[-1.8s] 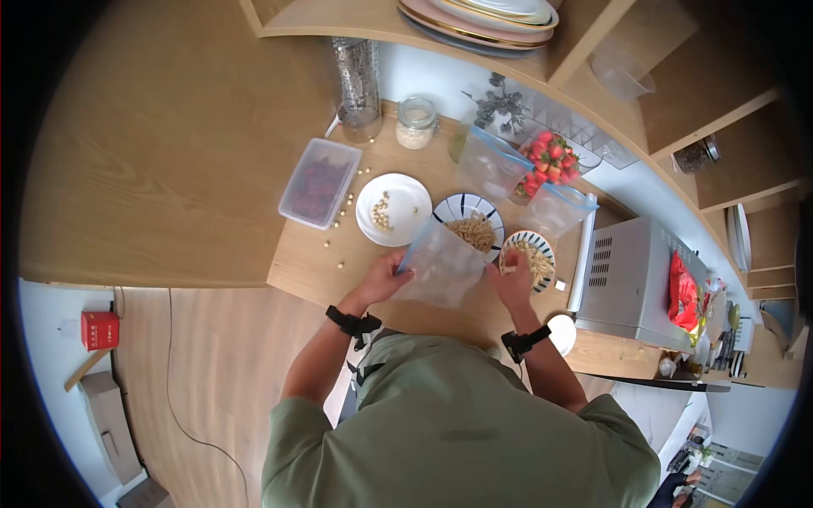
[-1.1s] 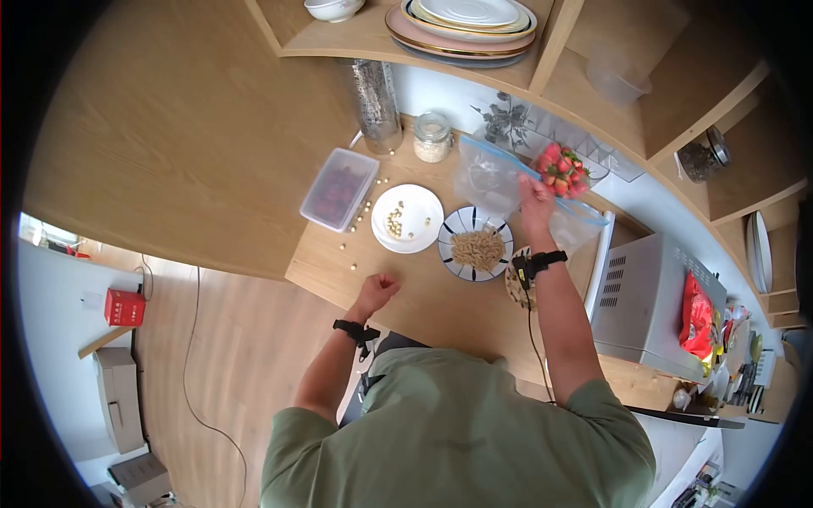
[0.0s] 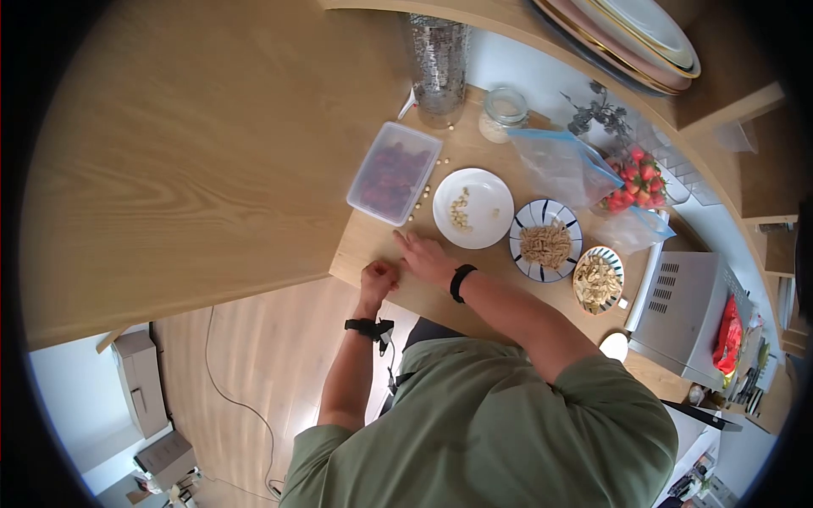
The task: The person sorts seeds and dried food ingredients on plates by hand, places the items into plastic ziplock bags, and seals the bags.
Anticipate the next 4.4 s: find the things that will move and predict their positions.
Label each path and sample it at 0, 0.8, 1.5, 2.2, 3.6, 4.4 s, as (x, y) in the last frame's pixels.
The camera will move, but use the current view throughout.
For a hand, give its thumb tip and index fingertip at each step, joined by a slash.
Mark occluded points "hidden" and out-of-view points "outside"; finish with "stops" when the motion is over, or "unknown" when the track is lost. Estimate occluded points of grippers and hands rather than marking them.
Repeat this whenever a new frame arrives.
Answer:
left hand: (394, 270)/(392, 272) (415, 267)/(413, 264) (449, 242)/(448, 235) (437, 228)/(439, 236) (435, 244)/(435, 251) (435, 244)/(436, 250)
right hand: (405, 260)/(398, 235) (423, 259)/(424, 251) (469, 216)/(464, 221) (502, 194)/(503, 188) (458, 192)/(456, 190) (452, 127)/(450, 127)

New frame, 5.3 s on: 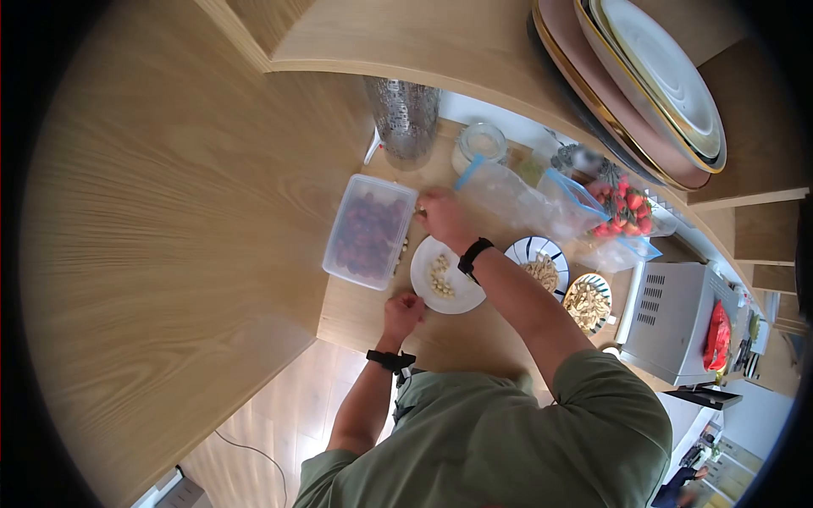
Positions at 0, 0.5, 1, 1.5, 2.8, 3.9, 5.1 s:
left hand: (422, 298)/(422, 303) (421, 298)/(421, 304) (421, 298)/(421, 304) (421, 298)/(421, 304) (421, 298)/(423, 303) (427, 303)/(425, 310) (399, 287)/(395, 280)
right hand: (423, 212)/(422, 206) (422, 217)/(422, 216) (452, 255)/(454, 252) (466, 205)/(466, 203) (411, 240)/(414, 239) (422, 239)/(425, 233) (406, 271)/(407, 269)

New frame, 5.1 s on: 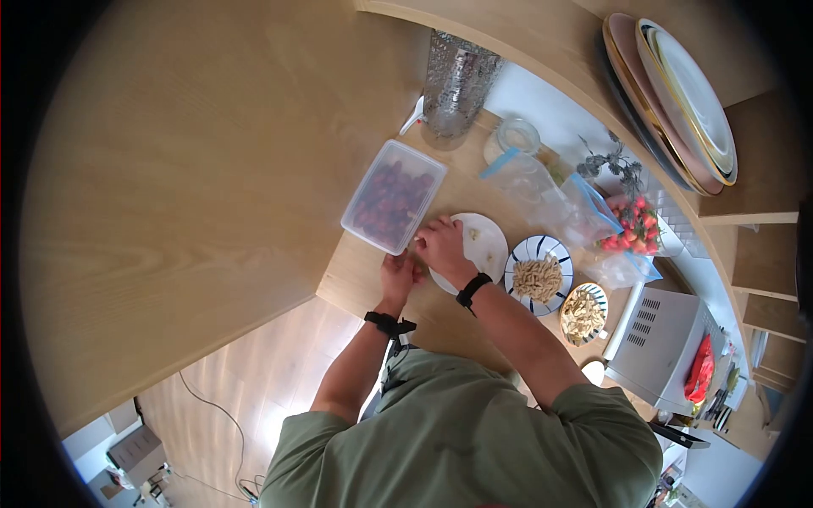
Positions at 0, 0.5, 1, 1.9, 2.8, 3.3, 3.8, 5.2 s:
left hand: (411, 258)/(407, 251) (411, 260)/(407, 252) (408, 259)/(404, 254) (412, 263)/(412, 258) (421, 267)/(422, 270) (419, 266)/(421, 271) (424, 265)/(425, 270) (563, 223)/(567, 208)
right hand: (421, 243)/(423, 240) (457, 260)/(462, 253) (408, 252)/(409, 244) (448, 243)/(447, 235) (423, 256)/(425, 250) (419, 256)/(423, 254) (467, 263)/(475, 258) outside

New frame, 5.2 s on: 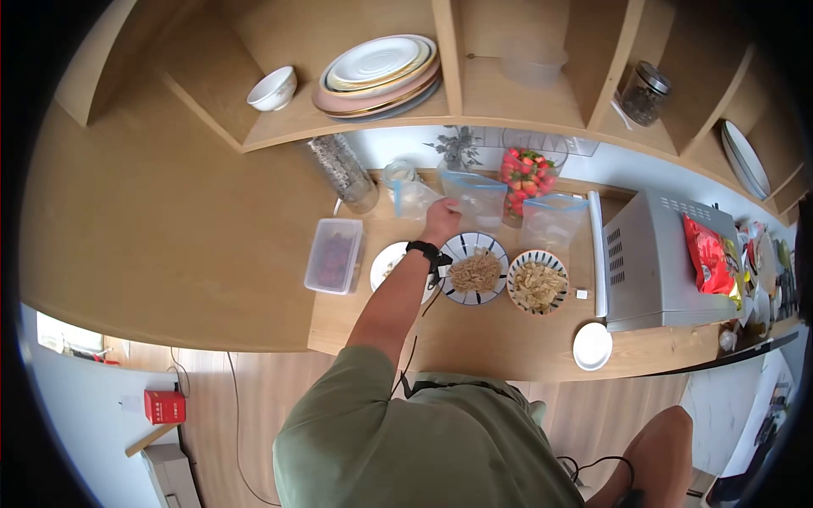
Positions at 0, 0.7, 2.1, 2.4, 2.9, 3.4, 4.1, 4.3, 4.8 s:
clear ziplock bag with blue seal: (417, 199) (480, 300) (467, 339) (469, 341) (484, 343) (480, 340) (473, 343) (473, 339) (477, 337)
left hand: (460, 214)/(459, 201) (458, 323)/(442, 321) (441, 317)/(443, 313) (451, 316)/(452, 310) (471, 333)/(474, 329) (460, 334)/(464, 330) (455, 332)/(454, 328) (454, 328)/(454, 322) (457, 323)/(457, 317)
right hand: outside (510, 293)/(508, 294) (488, 331)/(490, 331) (492, 330)/(494, 324) (505, 322)/(506, 322) (506, 317)/(507, 315) (480, 279)/(482, 272) (475, 275)/(474, 273) (478, 305)/(473, 301)

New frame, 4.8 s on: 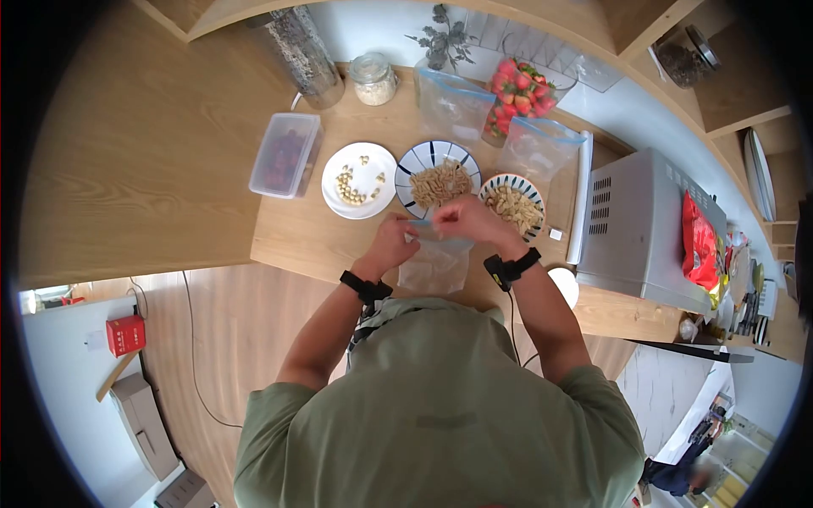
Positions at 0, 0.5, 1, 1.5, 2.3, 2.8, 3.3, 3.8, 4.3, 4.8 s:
clear ziplock bag with blue seal: (434, 260) (433, 262) (432, 257) (431, 266) (428, 261) (425, 264) (420, 258) stops
left hand: (414, 242)/(415, 235) (415, 244)/(416, 237) (416, 244)/(417, 238) (415, 248)/(416, 244) (407, 249)/(410, 244) (408, 248)/(411, 242) (398, 246)/(401, 240) stops
right hand: (441, 225)/(436, 219) (441, 234)/(438, 230) (448, 276)/(448, 272) (441, 246)/(445, 243) (430, 187)/(433, 185) (434, 238)/(435, 235) (432, 191)/(436, 177) (438, 191)/(437, 186) (431, 227)/(429, 223) (422, 190)/(419, 177)

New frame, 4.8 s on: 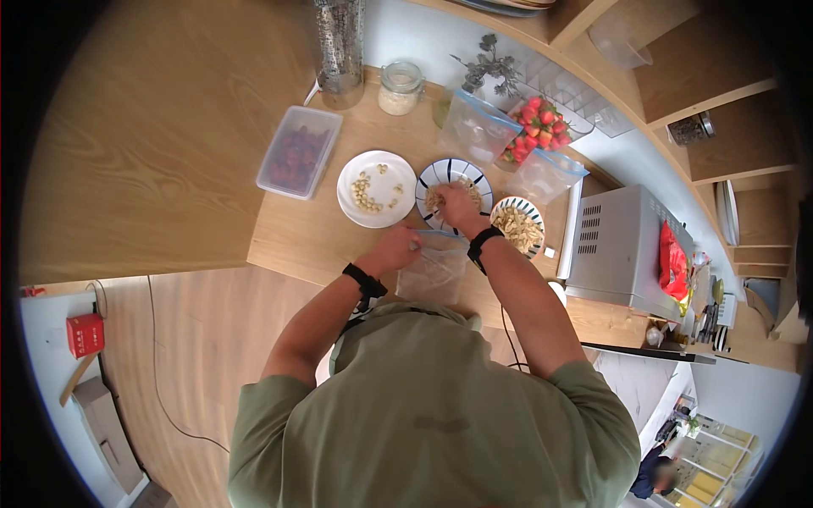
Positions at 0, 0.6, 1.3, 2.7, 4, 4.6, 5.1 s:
right hand: (439, 205)/(437, 192) (445, 232)/(443, 228) (448, 232)/(450, 230) (447, 251)/(445, 247) (461, 193)/(461, 191) (444, 242)/(441, 237) (461, 205)/(467, 197)

